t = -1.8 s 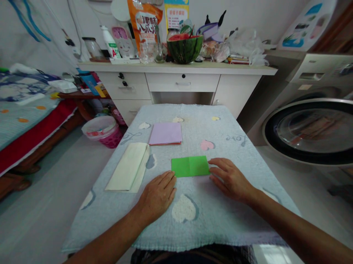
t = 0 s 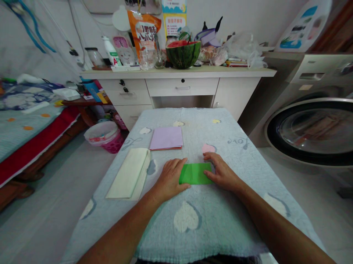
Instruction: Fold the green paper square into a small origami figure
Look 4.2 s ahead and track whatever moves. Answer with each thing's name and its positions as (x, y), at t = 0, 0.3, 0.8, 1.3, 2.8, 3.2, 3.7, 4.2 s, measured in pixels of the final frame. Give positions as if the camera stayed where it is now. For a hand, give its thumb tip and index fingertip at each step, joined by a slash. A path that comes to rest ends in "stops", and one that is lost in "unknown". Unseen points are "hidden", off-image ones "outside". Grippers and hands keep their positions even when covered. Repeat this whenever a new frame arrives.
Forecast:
left hand: (188, 186)/(188, 160) (188, 186)/(189, 160) (187, 185)/(193, 161) (183, 174)/(183, 155) (186, 172)/(189, 168) (186, 171)/(187, 171) (185, 169)/(186, 170) (185, 168)/(185, 165)
right hand: (207, 171)/(204, 160) (207, 171)/(207, 162) (205, 170)/(205, 164) (208, 167)/(210, 169) (206, 168)/(208, 168) (205, 169)/(208, 169) (203, 167)/(208, 166) (203, 167)/(205, 169)

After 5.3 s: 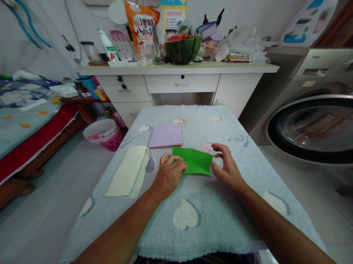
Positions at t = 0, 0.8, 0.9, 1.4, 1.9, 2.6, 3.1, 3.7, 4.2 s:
green paper square: (193, 161) (192, 169) stops
left hand: (178, 170)/(186, 172) (175, 174)/(183, 172) (176, 178)/(184, 172) (178, 182)/(187, 179) (183, 174)/(179, 178) (183, 172)/(181, 160) (180, 170)/(184, 166) stops
right hand: (213, 163)/(212, 146) (212, 169)/(197, 164) (213, 168)/(200, 161) (210, 176)/(198, 170) (204, 174)/(203, 177) (204, 170)/(202, 165) (205, 169)/(202, 167) stops

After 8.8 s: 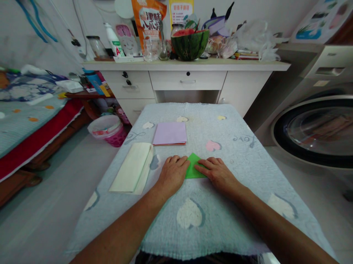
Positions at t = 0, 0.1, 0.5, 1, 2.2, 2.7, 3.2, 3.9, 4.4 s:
left hand: (187, 167)/(190, 165) (186, 168)/(190, 165) (186, 168)/(189, 164) (186, 168)/(189, 164) (175, 185)/(181, 178) (172, 187)/(176, 182) (169, 186)/(174, 182) (167, 186)/(172, 183) (167, 187)/(172, 184)
right hand: (204, 173)/(194, 168) (205, 173)/(194, 168) (205, 172)/(195, 167) (200, 173)/(196, 169) (191, 204)/(185, 174) (189, 203)/(182, 175) (195, 201)/(188, 177) (226, 198)/(217, 176) (232, 197)/(224, 176)

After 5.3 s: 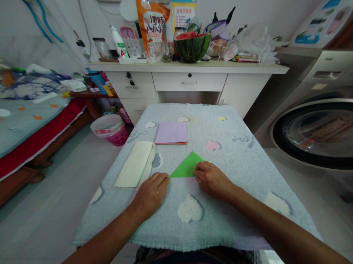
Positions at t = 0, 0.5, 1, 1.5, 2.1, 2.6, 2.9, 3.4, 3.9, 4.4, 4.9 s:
green paper square: (191, 166) (194, 165) (196, 161) (198, 160) (192, 159) (193, 161) (193, 163) (191, 164) (190, 162) (190, 165) (189, 165)
left hand: (166, 184)/(170, 182) (184, 178)/(181, 164) (184, 173)/(186, 170) (182, 175)/(189, 157) (176, 178)/(184, 152) (172, 168)/(186, 156) (180, 168)/(184, 171) (178, 174)/(187, 170) (183, 174)/(187, 173) (183, 167)/(181, 168) (180, 167)/(185, 163)
right hand: (198, 177)/(196, 180) (204, 164)/(204, 152) (211, 166)/(207, 165) (216, 163)/(212, 164) (200, 181)/(199, 170) (207, 168)/(198, 165) (209, 170)/(197, 166) (206, 179)/(196, 166) (205, 175)/(199, 174) (203, 169)/(203, 169) (203, 167)/(198, 166)

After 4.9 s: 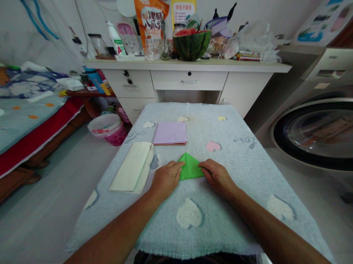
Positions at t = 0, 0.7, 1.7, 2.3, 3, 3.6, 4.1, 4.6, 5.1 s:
left hand: (180, 169)/(184, 165) (179, 168)/(184, 162) (190, 173)/(190, 165) (191, 177)/(191, 167) (191, 176)/(191, 164) (191, 176)/(191, 164) (191, 176)/(191, 164) (193, 172)/(191, 162) (192, 172)/(191, 162)

